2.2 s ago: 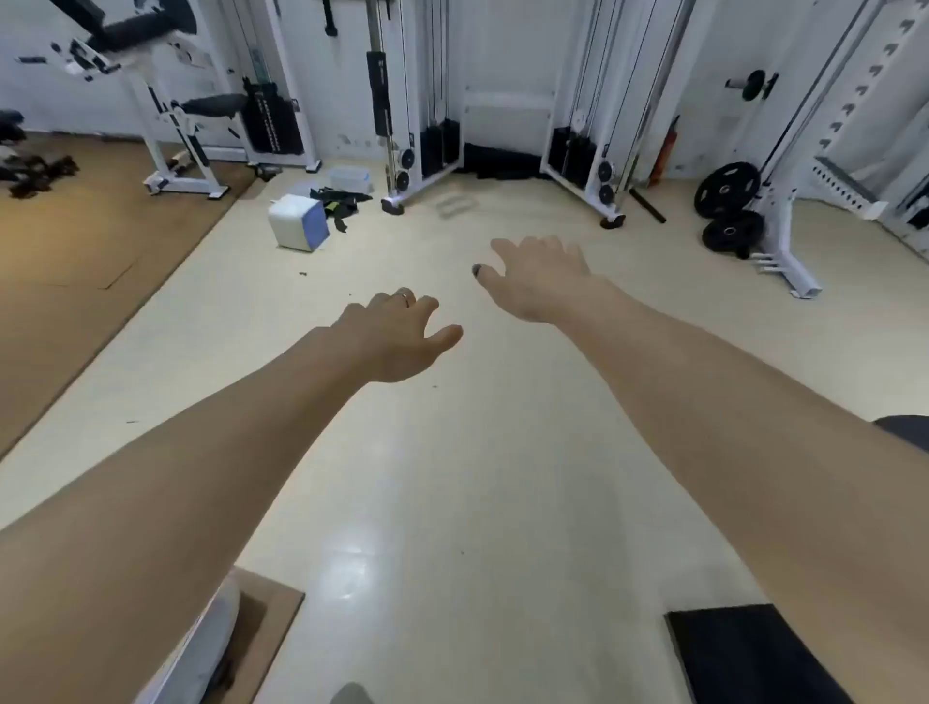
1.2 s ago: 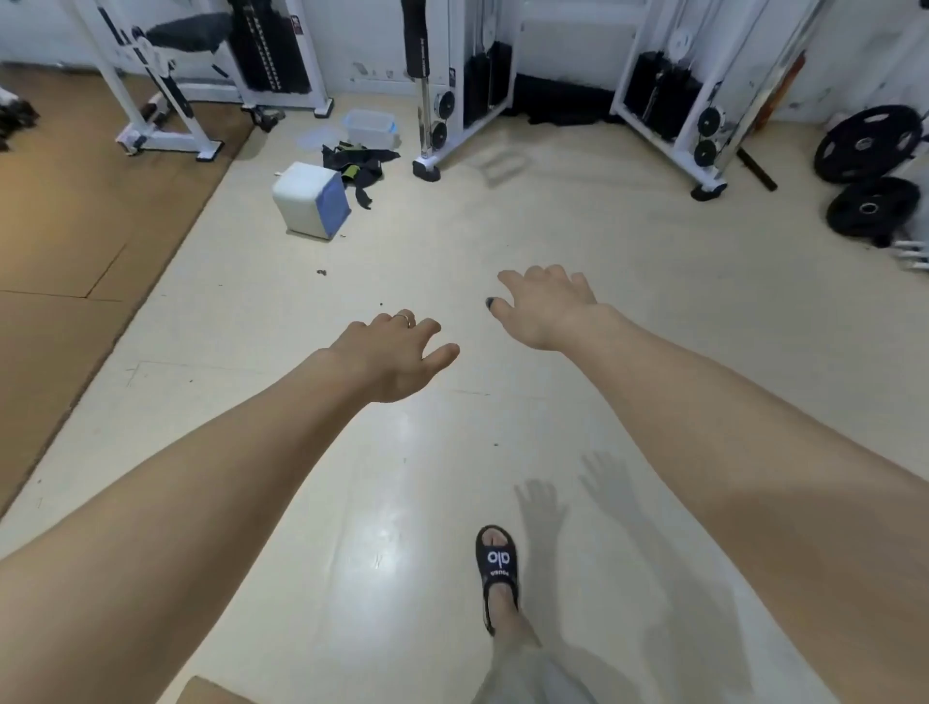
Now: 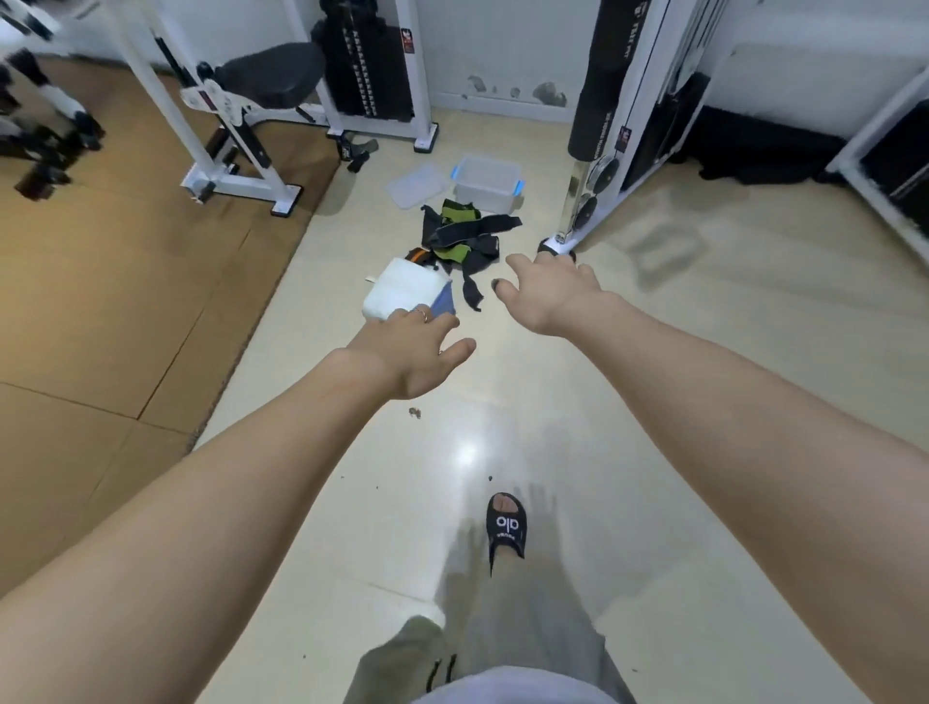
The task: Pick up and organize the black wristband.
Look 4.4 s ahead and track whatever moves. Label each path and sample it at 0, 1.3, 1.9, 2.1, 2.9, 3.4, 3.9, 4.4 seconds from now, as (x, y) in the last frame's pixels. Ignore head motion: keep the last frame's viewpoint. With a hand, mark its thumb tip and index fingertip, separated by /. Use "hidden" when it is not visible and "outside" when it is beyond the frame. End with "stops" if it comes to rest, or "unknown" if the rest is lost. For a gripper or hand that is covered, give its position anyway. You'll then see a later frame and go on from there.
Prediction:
black wrist wrap with grey trim: hidden (461, 207) (461, 207) (461, 207) (457, 186) (461, 182) (462, 211) (461, 224)
left hand: (469, 338)/(454, 321) (445, 82)/(443, 88) (452, 177)/(451, 180) (450, 195)/(453, 194) (450, 158)/(447, 153) (442, 151)/(439, 150) (448, 157)/(450, 159) (438, 163)/(443, 160)
right hand: (502, 279)/(514, 269) (463, 81)/(472, 87) (464, 198)/(464, 199) (459, 222)/(458, 223) (453, 153)/(452, 153) (465, 155)/(464, 159) (470, 194)/(468, 199) (465, 211)/(465, 217)

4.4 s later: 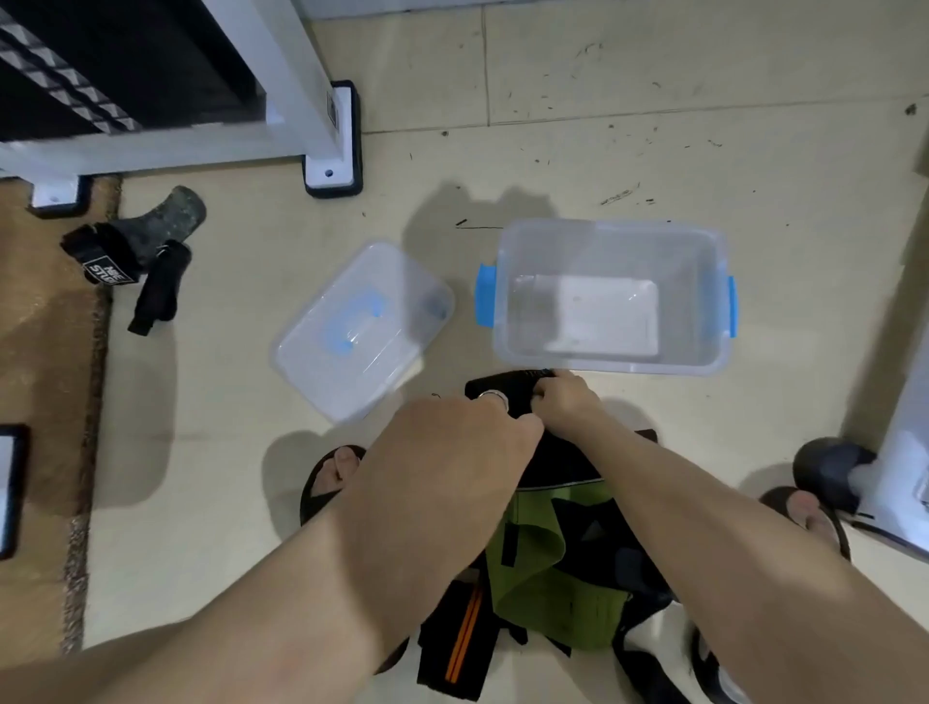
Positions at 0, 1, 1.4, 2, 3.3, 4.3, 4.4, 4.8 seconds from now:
black wrist wrap with grey trim: (544, 453) (602, 447) (635, 471) (611, 358) (539, 336) (578, 388) (578, 386) (529, 413)
black wrist wrap with grey trim: hidden (702, 411) hidden (557, 576) (647, 195) hidden hidden hidden
left hand: (475, 438)/(500, 427) (558, 481)/(578, 500) (726, 607)/(792, 701) (744, 296)/(743, 317) (490, 124)/(528, 165) (561, 502)/(592, 404) (588, 502)/(649, 373) (590, 492)/(505, 498)
right hand: (542, 400)/(538, 403) (810, 325)/(913, 375) unknown

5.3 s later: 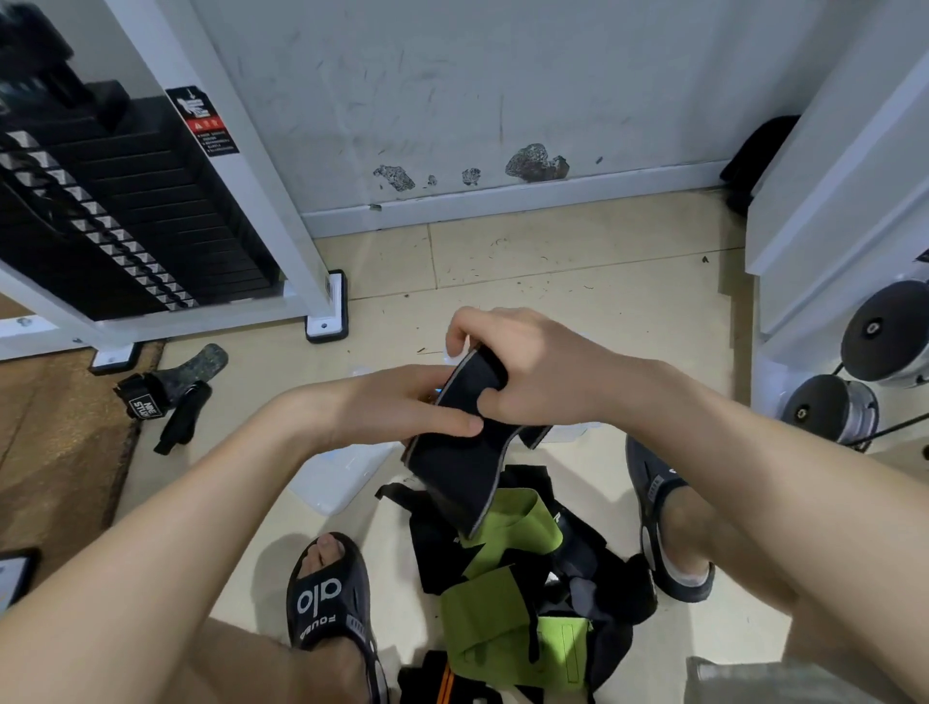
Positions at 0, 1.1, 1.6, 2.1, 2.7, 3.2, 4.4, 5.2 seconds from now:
black wrist wrap with grey trim: (464, 450) (453, 360) (455, 361) (466, 341) (437, 351) (431, 352) (451, 363) (464, 352)
black wrist wrap with grey trim: hidden (444, 259) (444, 269) (464, 253) (444, 280) hidden (430, 418) (398, 345)
left hand: (478, 426)/(491, 412) (371, 263)/(444, 287) (377, 265)/(445, 281) (370, 295)/(425, 277) (383, 322)/(391, 300) (364, 281)/(386, 285) (389, 249)/(408, 264) (368, 286)/(390, 255)
right hand: (484, 395)/(460, 355) (484, 364)/(462, 314) (468, 334)/(485, 353) (494, 328)/(498, 335) (482, 356)/(491, 354) (483, 367)/(504, 367) (445, 331)/(437, 334) (463, 310)/(460, 315)

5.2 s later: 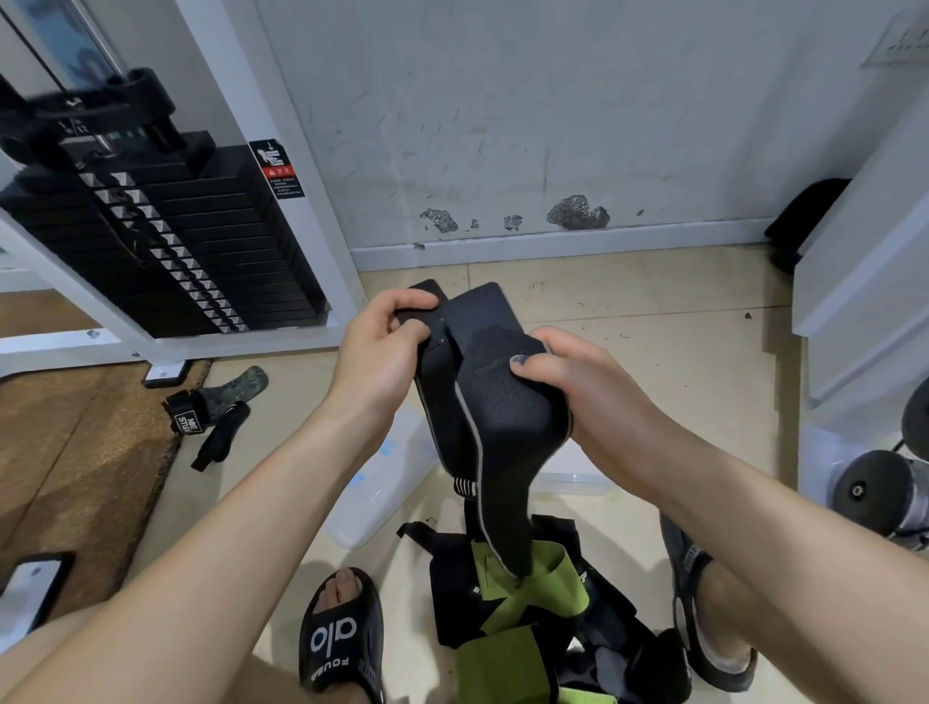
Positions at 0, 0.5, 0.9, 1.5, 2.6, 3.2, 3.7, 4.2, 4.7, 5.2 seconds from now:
black wrist wrap with grey trim: (508, 406) (536, 399) (513, 441) (485, 460) (508, 403) (495, 405) (498, 392) (494, 393) stops
black wrist wrap with grey trim: (441, 392) (457, 385) (426, 404) (413, 380) (459, 384) (441, 399) (465, 266) hidden hidden hidden
left hand: (417, 333)/(441, 305) (444, 307)/(445, 301) (393, 269)/(399, 322) (368, 232)/(434, 306) (464, 329)/(459, 333) (452, 336)/(464, 300) (443, 330)/(468, 281) (456, 317)/(464, 282) (453, 318)/(460, 288) (454, 319)/(460, 292)
right hand: (509, 364)/(508, 371) (554, 356)/(523, 341) (530, 395)/(506, 387) (485, 433)/(488, 427) (535, 365)/(512, 351) (519, 376)/(484, 353) (509, 359)/(495, 342) (504, 357)/(496, 341) (499, 361)/(492, 346) (494, 368)/(503, 357)

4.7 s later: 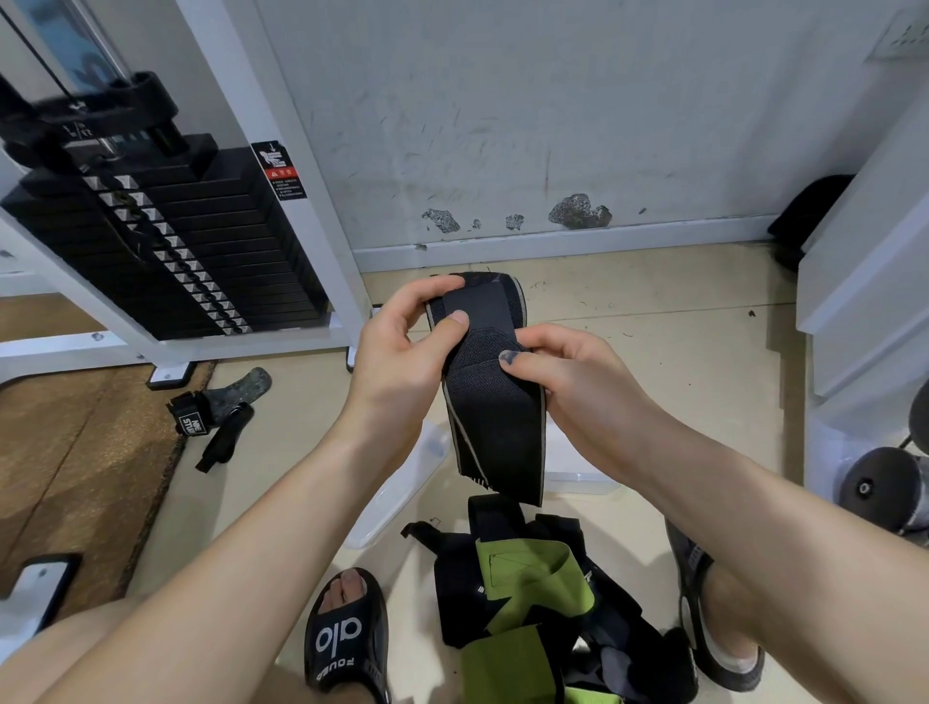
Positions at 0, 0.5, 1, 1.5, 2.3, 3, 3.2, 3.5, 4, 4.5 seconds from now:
black wrist wrap with grey trim: (493, 392) (493, 395) (488, 396) (499, 411) (513, 399) (503, 396) (503, 394) (501, 394) (494, 394) (488, 401)
left hand: (457, 317)/(463, 286) (458, 317)/(463, 291) (462, 309)/(461, 290) (474, 314)/(479, 289) (493, 317)/(494, 282) (478, 305)/(471, 286) (474, 288)/(473, 305) (479, 298)/(502, 318) (466, 289)/(495, 311) (466, 303)/(484, 319)
right hand: (503, 359)/(495, 344) (497, 366)/(506, 355) (496, 363)/(513, 328) (506, 322)/(522, 370) (522, 309)/(500, 323) (509, 314)/(488, 324) (509, 321)/(492, 319) (506, 313)/(492, 327) (496, 321)/(495, 348) (494, 336)/(497, 366)

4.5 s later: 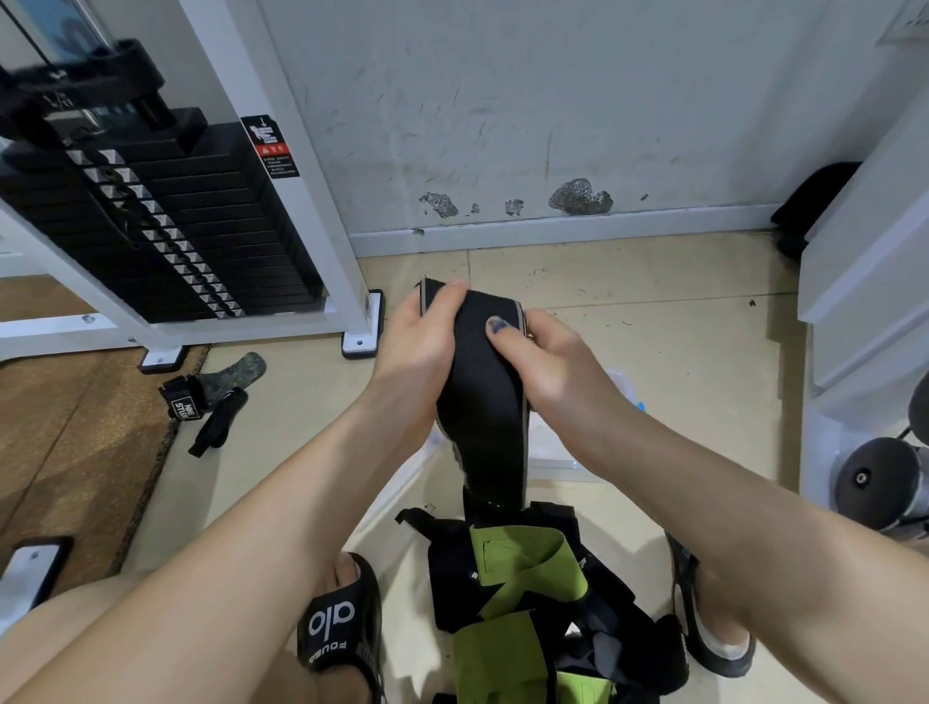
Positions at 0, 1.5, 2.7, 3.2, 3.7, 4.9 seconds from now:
black wrist wrap with grey trim: (482, 385) (513, 390) (513, 392) (511, 364) (508, 355) (506, 363)
left hand: (460, 283)/(479, 300) (505, 336)/(502, 345) (493, 331)/(485, 339) (488, 342)/(485, 307) (484, 347)/(486, 298) (490, 315)/(484, 291)
right hand: (489, 317)/(492, 348) (524, 309)/(500, 333) (516, 325)/(505, 338) (522, 344)/(549, 281) (525, 350)/(537, 275) (528, 320)/(524, 300)

